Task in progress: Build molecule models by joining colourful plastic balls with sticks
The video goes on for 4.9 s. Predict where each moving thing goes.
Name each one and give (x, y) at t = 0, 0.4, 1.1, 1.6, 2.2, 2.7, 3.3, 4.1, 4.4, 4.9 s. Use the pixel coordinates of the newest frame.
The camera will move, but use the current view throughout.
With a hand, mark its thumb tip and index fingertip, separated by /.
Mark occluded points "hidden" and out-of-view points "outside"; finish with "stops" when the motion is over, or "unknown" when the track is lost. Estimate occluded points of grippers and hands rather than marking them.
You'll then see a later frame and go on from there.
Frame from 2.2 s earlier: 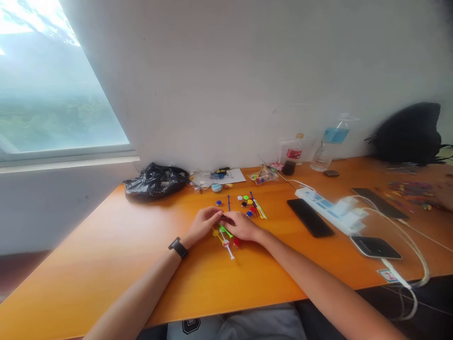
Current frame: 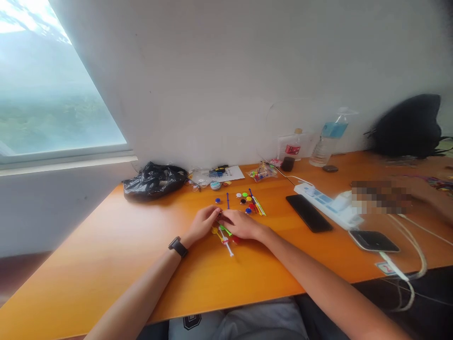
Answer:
blue plastic stick: (228, 200) (228, 200) (228, 200) (228, 200) (228, 200) (228, 200) (228, 200) (228, 200) (228, 200) (219, 207)
left hand: (222, 209)/(221, 218) (222, 209)/(221, 219) (223, 211)/(222, 218) (222, 211)/(221, 219) (222, 211)/(221, 219) (223, 212)/(222, 219) (224, 213)/(224, 216) (216, 206)/(219, 213) (218, 212)/(221, 210) (215, 212)/(215, 201)
right hand: (221, 221)/(222, 224) (221, 222)/(222, 224) (223, 223)/(223, 225) (223, 222)/(223, 225) (223, 222)/(224, 225) (222, 222)/(222, 225) (223, 221)/(223, 222) (226, 212)/(222, 208) (229, 213)/(223, 214) (229, 217)/(220, 219)

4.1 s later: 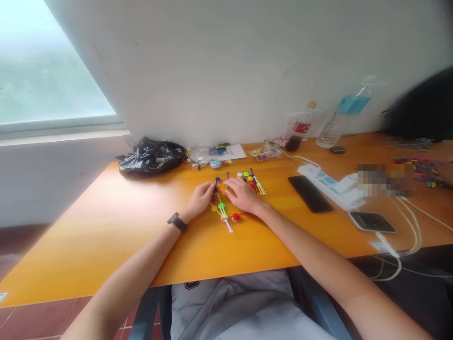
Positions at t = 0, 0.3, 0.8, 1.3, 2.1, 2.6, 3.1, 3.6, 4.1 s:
blue plastic stick: (228, 177) (228, 177) (220, 186) (215, 194) (220, 190) (222, 191) (228, 179) (226, 186) (223, 187)
blue plastic ball: (217, 179) (217, 179) (214, 181) hidden hidden (207, 183) (214, 183) (218, 185) (219, 187)
left hand: (217, 184)/(219, 191) (219, 190)/(221, 189) (215, 191)/(215, 179) (204, 188)/(203, 183) (203, 183)/(205, 192) (207, 180)/(208, 182) (216, 184)/(217, 181) (220, 184)/(221, 185) (220, 186)/(222, 186)
right hand: (227, 191)/(223, 187) (229, 192)/(224, 192) (229, 195)/(221, 197) (223, 196)/(225, 198) (231, 192)/(228, 193) (228, 191)/(228, 193) (229, 181)/(227, 180) (223, 190)/(217, 191) (223, 189)/(217, 189)

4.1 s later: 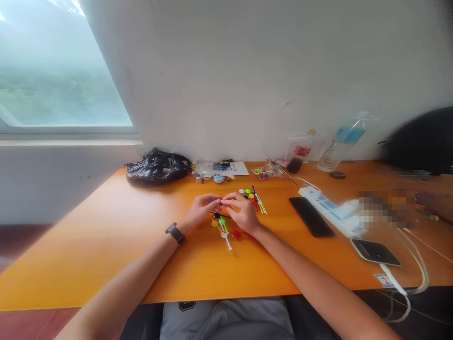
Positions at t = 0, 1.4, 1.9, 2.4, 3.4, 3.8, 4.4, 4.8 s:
red stick with ball: (236, 233) (240, 228) hidden hidden (231, 222) stops
green stick with ball: (222, 222) (225, 221) (231, 218) (233, 215) (225, 217) stops
white stick with ball: (224, 235) (231, 228) (232, 228) (226, 224) stops
small clear plastic bag: (207, 169) (207, 169) (207, 169) (206, 170) (205, 170) (205, 173) (209, 182) (218, 192)
left hand: (222, 201)/(223, 201) (233, 230)/(233, 218) (241, 253)/(244, 228) (238, 229)/(235, 225) (219, 197)/(218, 198) (202, 184)/(200, 183) (212, 192)/(210, 190) (215, 195)/(211, 200)
right hand: (225, 204)/(219, 204) (250, 218)/(239, 217) unknown

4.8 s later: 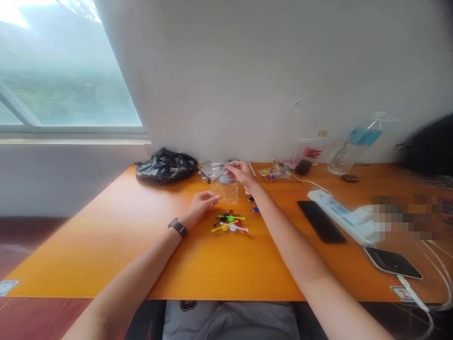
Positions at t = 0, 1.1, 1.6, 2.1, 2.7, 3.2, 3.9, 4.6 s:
small clear plastic bag: (225, 193) (218, 193) (219, 191) (220, 192) (221, 195) (220, 190) (209, 185) (206, 184)
left hand: (222, 196)/(218, 201) (207, 187)/(208, 190) (207, 187)/(209, 190) (211, 189)/(212, 189) (212, 189)/(214, 189) (208, 186)/(209, 188) (200, 184)/(200, 184) (202, 182)/(206, 183)
right hand: (224, 164)/(226, 169) (216, 194)/(213, 192) (222, 185)/(225, 180) (222, 182)/(225, 182) (221, 188)/(225, 188) (225, 178)/(228, 176) (212, 194)/(206, 196) (208, 194)/(200, 191)

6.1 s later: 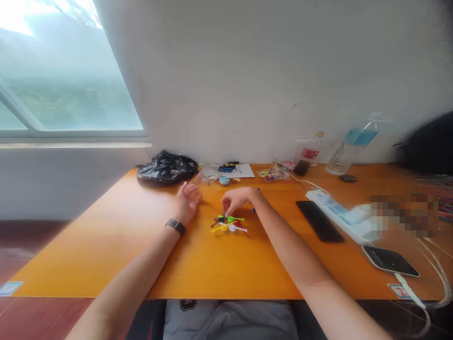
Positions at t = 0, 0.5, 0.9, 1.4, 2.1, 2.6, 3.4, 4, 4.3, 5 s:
black stick with ball: (221, 219) (219, 218) (211, 194) (215, 175) (195, 191) stops
red stick with ball: (237, 224) (237, 224) (237, 224) (237, 224) (237, 224) (232, 205) (219, 174) (210, 184) (214, 183) (220, 163)
right hand: (228, 221)/(227, 214) (225, 217)/(225, 213) (218, 192)/(218, 194) (224, 172)/(222, 176) (229, 200)/(229, 198) (227, 194)/(225, 192) (217, 166)/(213, 169) (208, 175)/(207, 179) (205, 182)/(203, 184) (225, 162)/(221, 165)

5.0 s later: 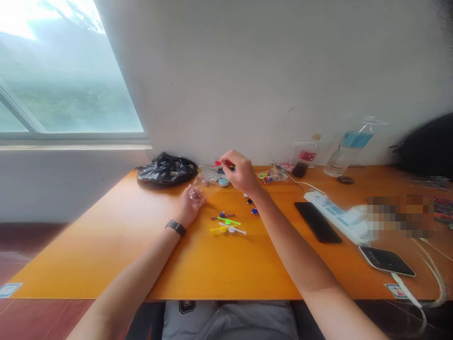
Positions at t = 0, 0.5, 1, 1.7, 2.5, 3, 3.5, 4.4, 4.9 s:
black stick with ball: (195, 194) (194, 194) (194, 193) (194, 193) (197, 195) (197, 194) (199, 191) (205, 193) (208, 193)
red stick with ball: (218, 164) (208, 184) (206, 172) (204, 180) hidden hidden hidden hidden hidden
small clear plastic bag: (202, 184) (201, 186) (202, 183) (203, 182) (208, 188) (207, 182) (209, 180) (218, 186) (222, 186)
left hand: (192, 185)/(197, 189) (192, 185)/(197, 189) (192, 184)/(198, 188) (191, 185)/(197, 189) (196, 185)/(201, 187) (195, 183)/(200, 189) (196, 183)/(203, 189) (213, 190)/(207, 186) (214, 191)/(212, 194)
right hand: (224, 164)/(220, 166) (217, 181)/(212, 185) (217, 168)/(214, 168) (215, 178)/(212, 178) (221, 184)/(214, 178) (218, 184)/(217, 179) (221, 178)/(220, 180) (227, 174)/(225, 177) (233, 171)/(234, 174)

